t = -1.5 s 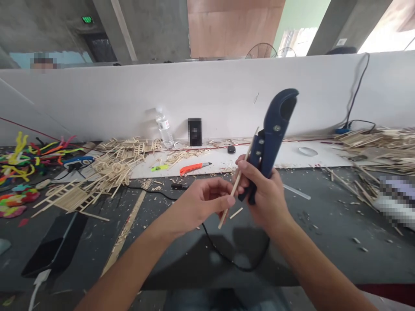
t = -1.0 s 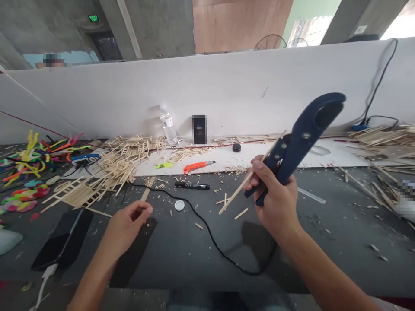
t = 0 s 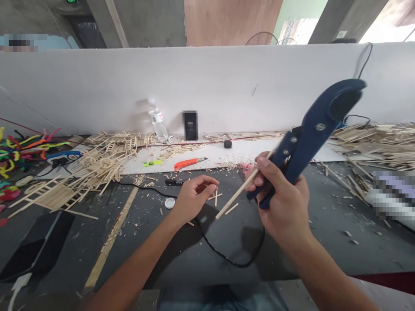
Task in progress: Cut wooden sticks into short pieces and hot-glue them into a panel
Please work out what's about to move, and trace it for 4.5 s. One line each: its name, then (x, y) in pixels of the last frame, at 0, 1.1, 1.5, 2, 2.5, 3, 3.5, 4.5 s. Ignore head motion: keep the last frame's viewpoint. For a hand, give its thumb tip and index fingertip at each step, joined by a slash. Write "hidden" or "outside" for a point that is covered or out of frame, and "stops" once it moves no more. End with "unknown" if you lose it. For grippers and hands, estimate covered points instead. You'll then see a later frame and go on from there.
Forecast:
blue hand cutter: (306, 140) (236, 176) (236, 177) (227, 149) (231, 207) (234, 205) (292, 196) (222, 171)
long wooden stick: (250, 179) (225, 195) (225, 197) (211, 178) (169, 181) (166, 187) (207, 175) (216, 212)
left hand: (217, 184)/(219, 189) (221, 206)/(221, 208) (221, 209)/(222, 209) (222, 193)/(221, 196) (195, 177)/(196, 181) (199, 179)/(201, 181) (220, 184)/(224, 183) (212, 211)/(208, 215)
right hand: (258, 156)/(258, 162) (227, 189)/(227, 190) (226, 189)/(227, 190) (222, 171)/(225, 179) (221, 229)/(217, 228) (222, 224)/(221, 222) (253, 209)/(254, 220) (223, 187)/(226, 188)

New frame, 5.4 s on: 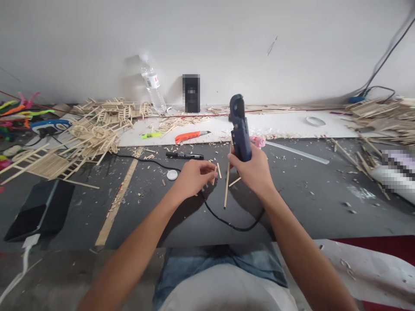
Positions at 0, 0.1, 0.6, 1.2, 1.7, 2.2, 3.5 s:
blue hand cutter: (240, 130) (245, 128) (270, 138) (264, 134) (259, 133) (241, 185) (230, 186)
long wooden stick: (228, 175) (230, 169) (230, 154) (229, 152) (221, 153) (217, 147) (221, 149)
right hand: (231, 156)/(232, 156) (233, 154)/(234, 153) (232, 151)/(235, 154) (229, 152)/(233, 153) (245, 151)/(240, 160) (243, 197)/(251, 186) (235, 200)/(241, 192)

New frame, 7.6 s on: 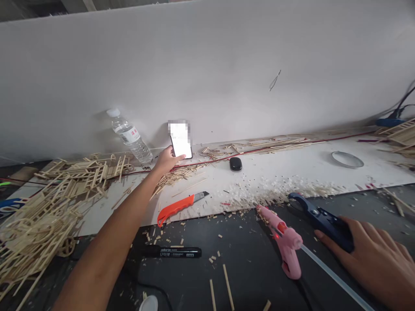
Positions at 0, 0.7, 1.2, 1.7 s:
left hand: (182, 153)/(180, 150) (181, 149)/(177, 146) (177, 133)/(174, 132) (174, 128)/(172, 126)

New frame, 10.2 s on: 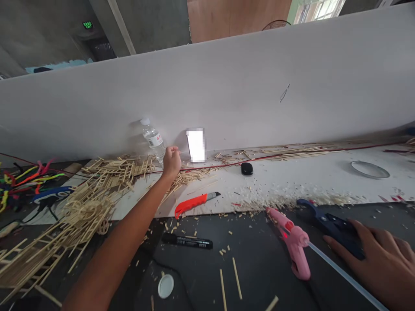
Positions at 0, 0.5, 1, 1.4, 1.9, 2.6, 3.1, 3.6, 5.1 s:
short wooden stick piece: (272, 304) (272, 304) (272, 304) (260, 306) (231, 289) (250, 276) stops
short wooden stick piece: hidden hidden (198, 254) (201, 262) (223, 286) (224, 281) (226, 285) (226, 285) (203, 261)
left hand: (182, 146)/(179, 145) (186, 195)/(183, 186) (206, 271)/(204, 244) (207, 281)/(205, 259) (226, 274)/(234, 268) (218, 270)/(227, 277) (222, 274)/(230, 286) (220, 275)/(225, 287) (199, 193)/(200, 186)

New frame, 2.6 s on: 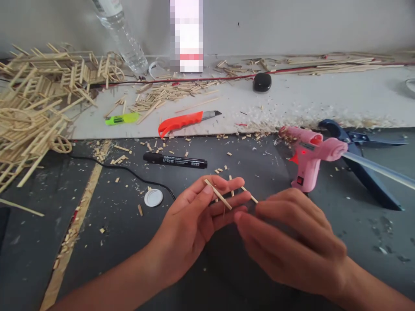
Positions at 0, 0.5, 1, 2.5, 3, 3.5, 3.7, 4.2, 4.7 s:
long wooden stick: hidden hidden hidden hidden hidden hidden (306, 244) (264, 203) (269, 208)
short wooden stick piece: (219, 194) (221, 198) (220, 197) (195, 179) (195, 179) (195, 179) (198, 180) (204, 181) (232, 193)
left hand: (214, 184)/(227, 190) (218, 189)/(229, 198) (216, 189)/(222, 198) (191, 101)/(192, 95) (198, 110)/(195, 102) (228, 137)/(227, 139) (234, 225)/(234, 222) (199, 184)/(201, 186) (236, 203)/(240, 192)
right hand: (246, 223)/(239, 220) (236, 229)/(228, 228) (234, 230)/(228, 231) unknown

